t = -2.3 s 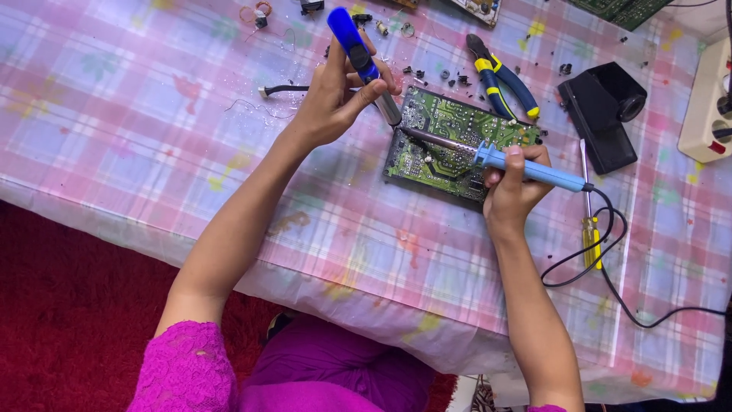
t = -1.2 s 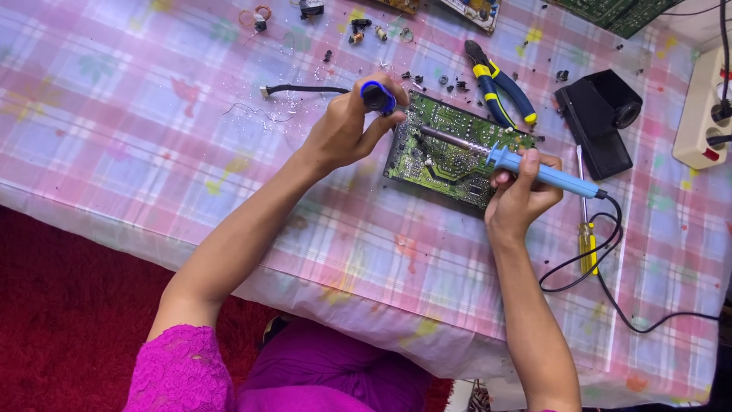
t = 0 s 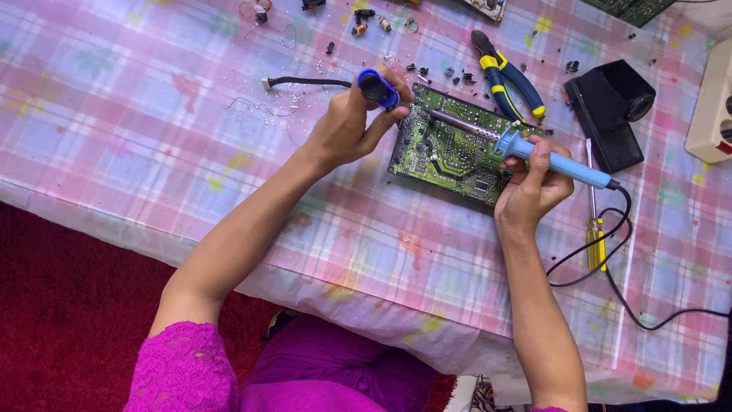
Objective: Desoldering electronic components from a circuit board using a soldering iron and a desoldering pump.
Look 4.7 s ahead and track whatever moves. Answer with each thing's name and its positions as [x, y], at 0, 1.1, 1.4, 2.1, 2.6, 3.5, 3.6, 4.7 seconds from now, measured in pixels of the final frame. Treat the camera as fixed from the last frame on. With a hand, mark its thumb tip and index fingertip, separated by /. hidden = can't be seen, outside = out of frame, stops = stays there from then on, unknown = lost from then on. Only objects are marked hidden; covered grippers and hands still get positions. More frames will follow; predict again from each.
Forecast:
light blue soldering iron: [520, 148] [509, 151] [508, 147] [505, 148] [508, 131] stops
right hand: [542, 144]/[533, 147] [536, 144]/[527, 155] [535, 142]/[526, 149] [522, 142]/[522, 146] [521, 129]/[523, 123] [527, 129]/[526, 134] [524, 132]/[523, 131] [526, 134]/[530, 132]

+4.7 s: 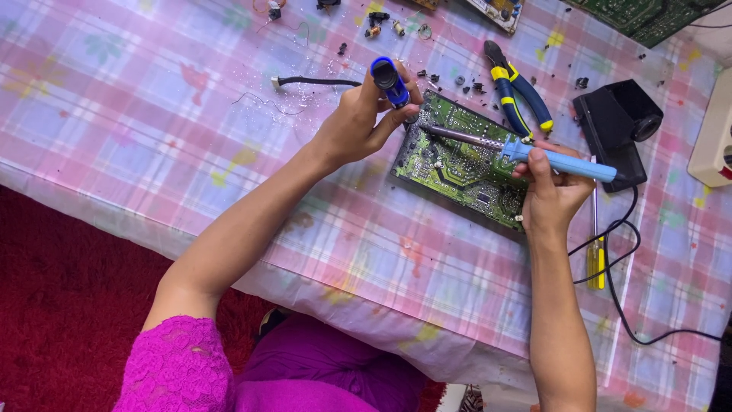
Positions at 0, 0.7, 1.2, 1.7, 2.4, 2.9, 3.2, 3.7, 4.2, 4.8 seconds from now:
blue and silver desoldering pump: [392, 87] [391, 85] [392, 85] [391, 86] [389, 91] [359, 89] [366, 100] [388, 75] stops
left hand: [413, 110]/[409, 82] [414, 111]/[407, 77] [414, 110]/[407, 76] [414, 110]/[408, 79] [414, 108]/[405, 85] [391, 119]/[359, 98] [396, 109]/[368, 80] [408, 90]/[406, 49] [409, 93]/[398, 72] [410, 89]/[401, 68]

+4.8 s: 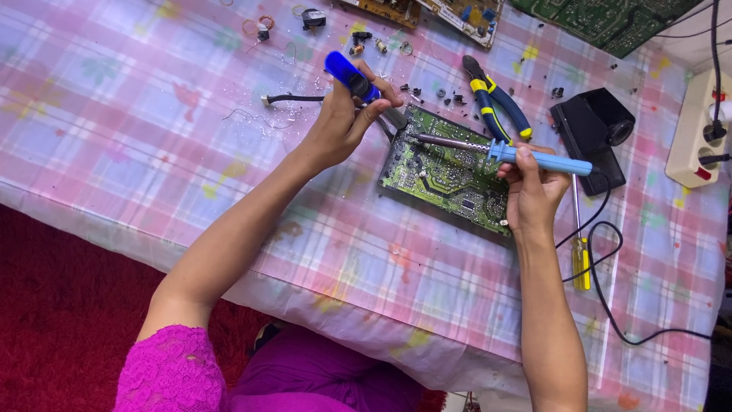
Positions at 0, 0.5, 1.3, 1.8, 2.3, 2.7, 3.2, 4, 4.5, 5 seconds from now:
left hand: [387, 100]/[378, 81] [385, 95]/[375, 70] [384, 94]/[376, 71] [385, 95]/[376, 73] [382, 93]/[373, 70] [381, 90]/[371, 68] [379, 89]/[371, 67] [380, 88]/[370, 64] [384, 95]/[373, 71] [382, 96]/[368, 65]

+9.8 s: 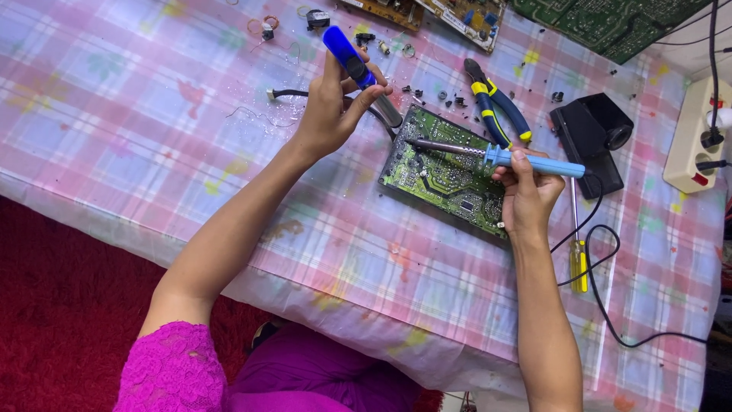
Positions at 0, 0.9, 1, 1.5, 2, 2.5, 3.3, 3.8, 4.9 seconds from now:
blue and silver desoldering pump: [364, 78] [367, 81] [363, 80] [312, 60] [331, 66] [356, 66] [368, 79] stops
left hand: [381, 87]/[365, 57] [384, 91]/[370, 62] [384, 91]/[367, 60] [334, 59]/[341, 51] [361, 77]/[347, 64] [377, 82]/[365, 42] [382, 91]/[376, 68] stops

